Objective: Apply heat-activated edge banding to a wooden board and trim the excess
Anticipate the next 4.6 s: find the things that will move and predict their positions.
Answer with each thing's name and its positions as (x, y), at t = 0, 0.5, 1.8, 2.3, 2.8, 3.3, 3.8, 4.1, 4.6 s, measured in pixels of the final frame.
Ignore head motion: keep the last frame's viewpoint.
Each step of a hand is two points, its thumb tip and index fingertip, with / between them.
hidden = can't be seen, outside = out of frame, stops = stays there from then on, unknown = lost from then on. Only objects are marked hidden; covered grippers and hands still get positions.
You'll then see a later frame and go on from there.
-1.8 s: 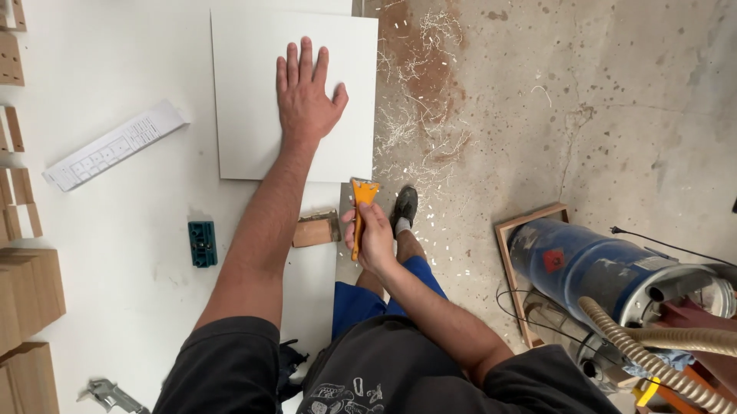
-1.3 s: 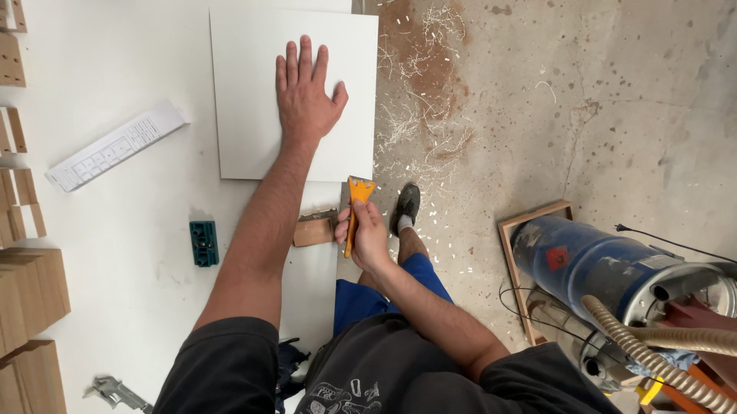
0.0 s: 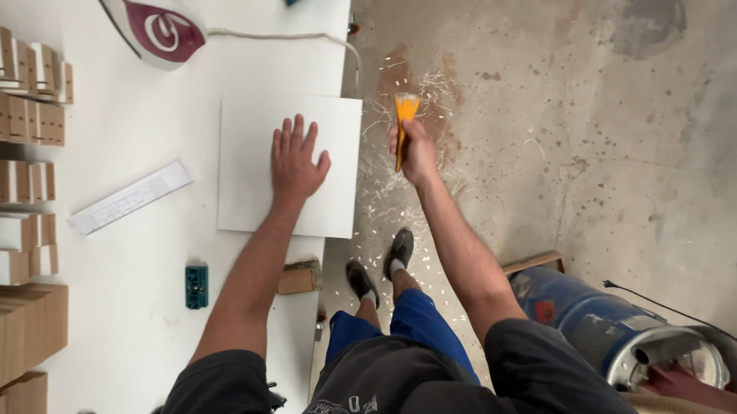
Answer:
orange scraper: (403, 127) (445, 220) (278, 325) (281, 318) stops
wooden sanding block: (298, 278) (298, 278) (298, 278) (287, 282) (296, 277) (365, 233) (356, 228) (358, 190) (355, 226)
left hand: (325, 151)/(316, 123) (457, 194)/(451, 186) (310, 163)/(288, 136) (309, 163)/(288, 134) (309, 163)/(288, 134) (314, 153)/(293, 128) stops
right hand: (406, 120)/(400, 122) (446, 214)/(436, 214) (278, 328)/(278, 320) (295, 300)/(284, 272) (297, 288)/(292, 269) (361, 244)/(366, 227) (350, 239)/(354, 228) (360, 202)/(367, 183) (348, 239)/(348, 232)

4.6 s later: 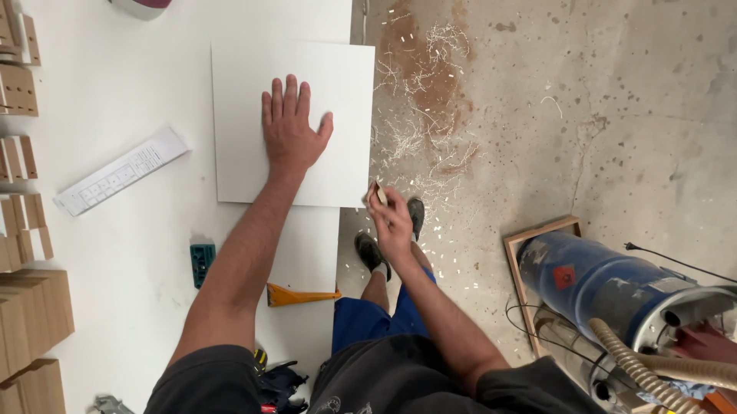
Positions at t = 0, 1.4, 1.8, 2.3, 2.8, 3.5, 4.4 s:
wooden sanding block: (378, 195) (382, 80) (379, 89) (374, 195) (378, 195) (380, 88) (369, 176)
right hand: (370, 210)/(369, 203) (375, 93)/(372, 80) (373, 101)/(376, 77) (368, 208)/(366, 206) (370, 212)/(368, 206) (378, 98)/(378, 75) (364, 174)/(361, 167)

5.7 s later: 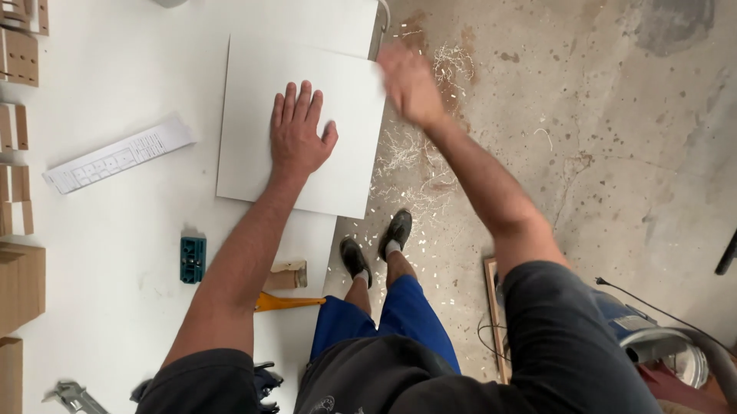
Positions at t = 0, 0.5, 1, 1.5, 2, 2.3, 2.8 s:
white square board: (301, 128) (302, 130) (303, 131) (304, 130) (303, 130) (313, 141) (372, 200)
left hand: (330, 122)/(320, 93) (327, 125)/(318, 96) (329, 124)/(319, 95) (331, 124)/(322, 95) (286, 107)/(249, 89) (260, 97)/(230, 95) (213, 215)/(206, 174)
right hand: (394, 61)/(387, 73) (351, 184)/(356, 174) (372, 180)/(370, 168) (387, 69)/(382, 76) (370, 141)/(371, 145) (389, 140)/(381, 144) (515, 205)/(504, 141)

